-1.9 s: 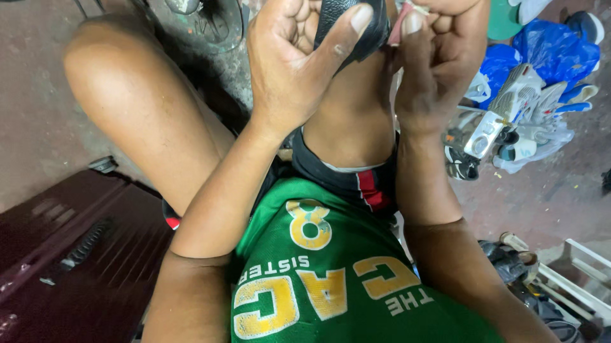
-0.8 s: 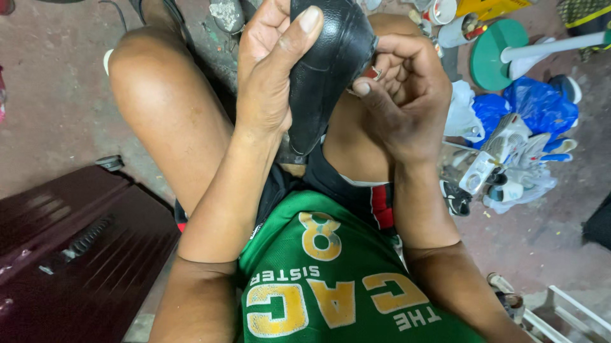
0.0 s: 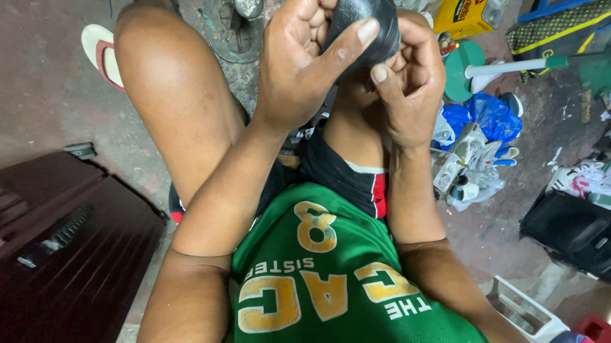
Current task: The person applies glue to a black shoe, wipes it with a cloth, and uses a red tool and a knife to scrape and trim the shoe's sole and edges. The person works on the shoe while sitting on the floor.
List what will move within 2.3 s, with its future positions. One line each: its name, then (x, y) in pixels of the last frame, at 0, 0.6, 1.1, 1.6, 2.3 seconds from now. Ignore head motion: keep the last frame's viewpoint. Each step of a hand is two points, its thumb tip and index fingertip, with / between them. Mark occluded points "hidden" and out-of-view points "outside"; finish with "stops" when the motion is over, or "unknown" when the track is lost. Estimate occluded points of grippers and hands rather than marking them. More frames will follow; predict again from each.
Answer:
black leather flat shoe: (361, 33) (345, 34) (370, 6) outside outside
left hand: (365, 28)/(361, 18) (339, 50)/(334, 36) (369, 30)/(355, 19) outside outside
right hand: (378, 69)/(394, 28) (355, 73)/(394, 45) (484, 86)/(497, 81) (400, 118)/(391, 117) (377, 104)/(369, 106)

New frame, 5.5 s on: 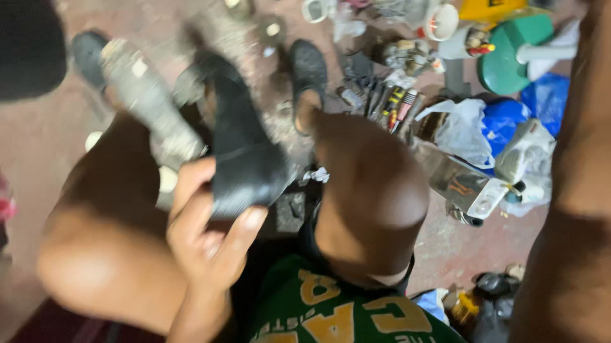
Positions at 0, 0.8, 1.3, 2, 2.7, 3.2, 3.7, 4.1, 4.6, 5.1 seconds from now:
black leather flat shoe: (239, 138) outside outside outside outside outside outside outside outside outside
large curved knife: hidden (536, 311) outside (391, 313) (343, 247) (341, 307) outside (384, 331) (338, 331) (319, 340)
left hand: (259, 212)/(242, 193) outside outside outside (206, 339)/(181, 291) outside (295, 342)/outside outside/(229, 326) outside/(206, 316) outside
right hand: outside (402, 332)/(419, 272) outside outside/(353, 289) (307, 276)/(311, 231) (271, 314)/(267, 255) (302, 341)/(289, 307) (314, 335)/(302, 302) outside/(284, 301) outside/(309, 301)

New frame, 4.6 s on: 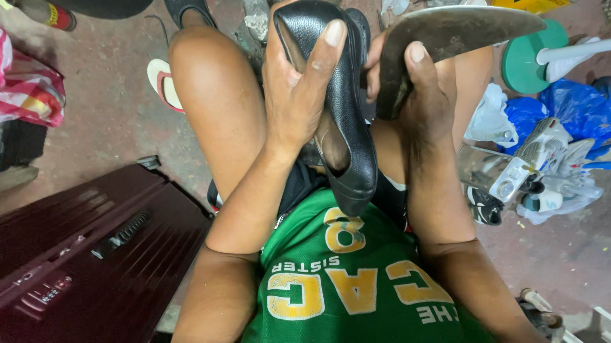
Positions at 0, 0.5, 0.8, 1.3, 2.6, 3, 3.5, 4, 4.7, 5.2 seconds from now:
black leather flat shoe: (339, 105) (327, 118) (337, 128) (327, 146) (345, 157) (353, 150) (384, 143) (418, 149) (361, 126) (345, 134)
large curved knife: (444, 33) (426, 39) (471, 74) (473, 101) (449, 90) (511, 85) (544, 82) (536, 103) (451, 95) (447, 116)
left hand: (334, 35)/(322, 24) (342, 56)/(314, 23) (343, 71)/(343, 57) (326, 47)/(385, 58) (353, 108)/(353, 90) (375, 111)/(358, 82) (424, 162)/(394, 109) (423, 161)/(447, 140) (392, 174)/(387, 161) (366, 159)/(370, 155)
right hand: (419, 51)/(382, 46) (407, 55)/(411, 31) (509, 46)/(482, 27) (496, 84)/(472, 59) (481, 65)/(477, 75) (584, 47)/(526, 64) (606, 54)/(560, 66) (590, 125)/(494, 91) (417, 113)/(411, 114) (408, 131)/(404, 131)

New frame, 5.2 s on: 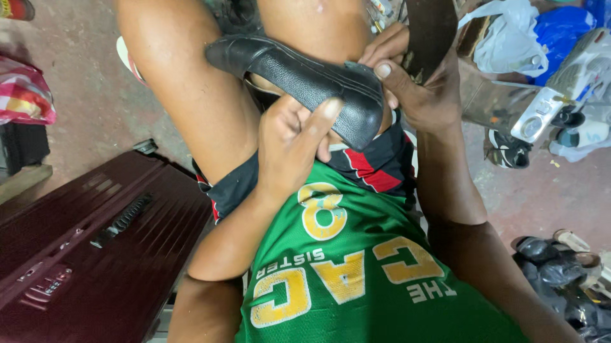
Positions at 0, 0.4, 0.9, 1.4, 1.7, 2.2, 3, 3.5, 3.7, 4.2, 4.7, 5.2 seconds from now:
black leather flat shoe: (301, 81) (256, 50) (320, 4) outside outside (271, 6) (295, 15) (307, 11) (311, 10) (323, 6) outside outside
large curved knife: (430, 33) (455, 40) (454, 17) outside (404, 5) (393, 2) (360, 2) (416, 25) (430, 7) (391, 45) (379, 30) (386, 32)
left hand: (329, 108)/(337, 103) (341, 91)/(330, 102) (336, 12)/(325, 18) outside outside/(311, 6) (284, 29)/(277, 36) outside unknown
right hand: (379, 64)/(378, 65) (513, 64)/(413, 32) (413, 11)/outside outside outside (380, 25)/outside outside outside outside/(422, 2) (388, 21)/outside outside outside

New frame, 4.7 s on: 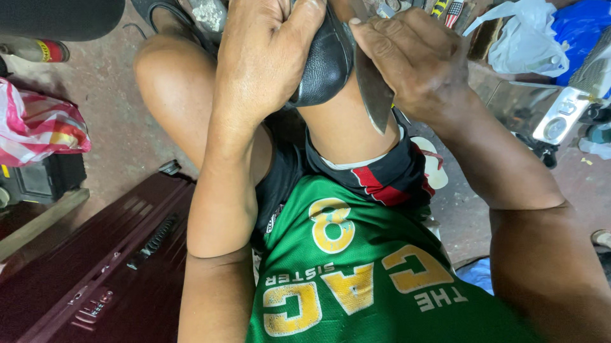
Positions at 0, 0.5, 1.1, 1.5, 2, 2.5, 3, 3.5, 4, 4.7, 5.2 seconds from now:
black leather flat shoe: (325, 57) (330, 53) (342, 45) stops
large curved knife: (372, 76) (378, 79) (386, 66) (397, 72) (394, 71) (388, 66) (385, 61) (383, 54) (381, 46) stops
left hand: outside/(296, 29) outside/(308, 18) outside/(319, 13) outside/(310, 23) outside/(320, 20) outside/(311, 26) outside/(309, 26) outside/(312, 27) outside/(313, 24) outside/(318, 22) outside/(326, 17)
right hand: (376, 47)/(360, 22) (379, 38)/(367, 19) (388, 28)/(380, 4) (390, 28)/(386, 13) (393, 24)/(385, 11) (389, 31)/(381, 8) (387, 36)/(380, 4) (389, 36)/outside (387, 33)/(381, 4) (387, 35)/outside (394, 34)/(384, 3)

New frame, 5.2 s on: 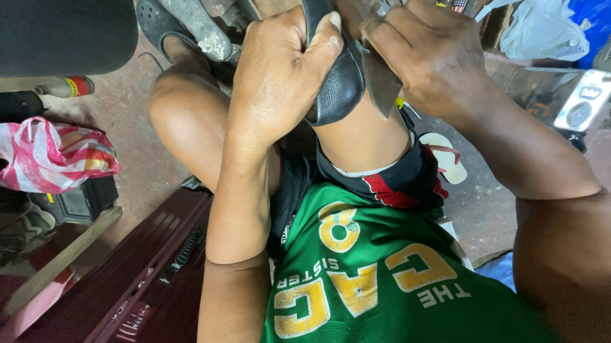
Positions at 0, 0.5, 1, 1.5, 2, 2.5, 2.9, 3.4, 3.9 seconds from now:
black leather flat shoe: (339, 71) (338, 70) (333, 73) (299, 94) (233, 119) (221, 130) (203, 127) (141, 174) (168, 175)
large curved knife: (380, 69) (378, 66) (387, 67) (406, 79) (329, 66) (285, 91) (332, 49) (349, 51) (355, 29)
left hand: (338, 19)/(321, 49) (334, 19)/(313, 49) (322, 27)/(311, 60) (283, 64)/(291, 85) (203, 95)/(236, 99) (199, 124)/(228, 114) (157, 129)/(186, 94) (84, 186)/(91, 163) (190, 156)/(194, 172)
right hand: (389, 53)/(375, 28) (378, 58)/(374, 31) (380, 53)/(371, 30) (341, 89)/(336, 80) (263, 84)/(264, 88) (233, 79)/(242, 82) (282, 68)/(288, 49) (316, 60)/(320, 38) outside

